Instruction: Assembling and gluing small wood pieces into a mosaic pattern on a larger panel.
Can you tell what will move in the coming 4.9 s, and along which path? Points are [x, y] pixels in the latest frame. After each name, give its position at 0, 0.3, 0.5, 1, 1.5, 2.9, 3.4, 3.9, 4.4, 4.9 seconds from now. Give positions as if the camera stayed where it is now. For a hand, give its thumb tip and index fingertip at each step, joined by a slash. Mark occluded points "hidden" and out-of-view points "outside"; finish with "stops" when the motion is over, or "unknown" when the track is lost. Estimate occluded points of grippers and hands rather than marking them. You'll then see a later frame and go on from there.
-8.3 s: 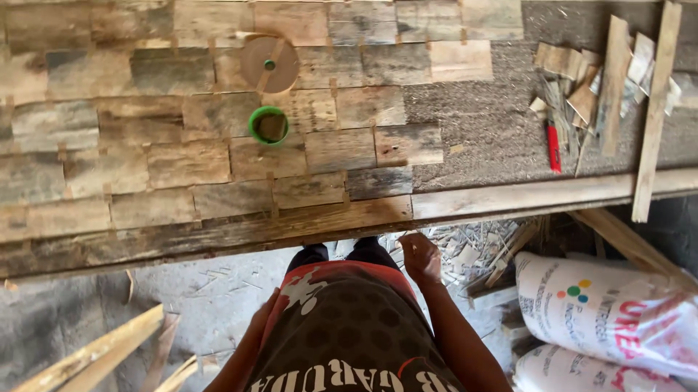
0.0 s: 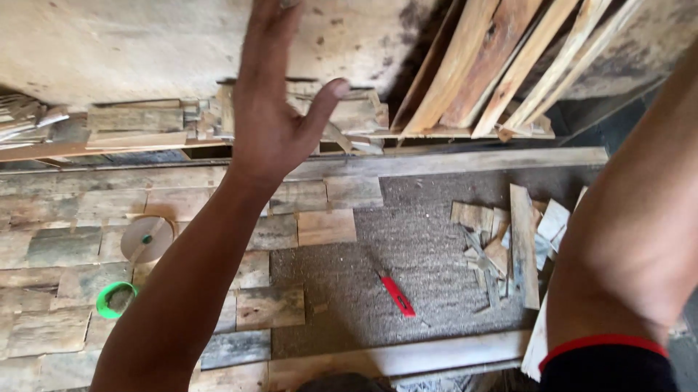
large wood veneer sheet: hidden [629, 155] [571, 192] [506, 237] [498, 235] [371, 229] [378, 230] [403, 232] [400, 230] [384, 245]
left hand: [349, 82]/[298, 8] [311, 190]/[293, 159] [314, 249]/[309, 227] [323, 299]/[322, 292] [315, 306]/[312, 300] [344, 283]/[342, 272] [348, 280]/[346, 267] [380, 297]/[377, 283] [398, 297]/[393, 289] [331, 282]/[330, 282]

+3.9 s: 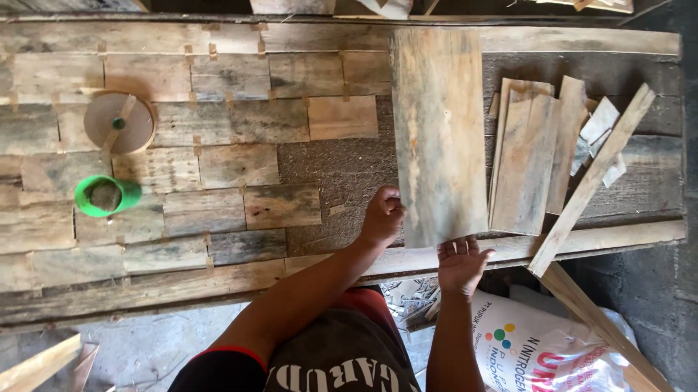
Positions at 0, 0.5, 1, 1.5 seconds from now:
large wood veneer sheet: [440, 136] [431, 131] [410, 149] [368, 117]
left hand: [404, 212]/[401, 196] [425, 213]/[419, 203] [345, 189]/[344, 189] [320, 203]/[315, 195]
right hand: [498, 254]/[468, 235] [490, 210]/[499, 197] [496, 172]/[502, 154] [454, 131]/[463, 113]

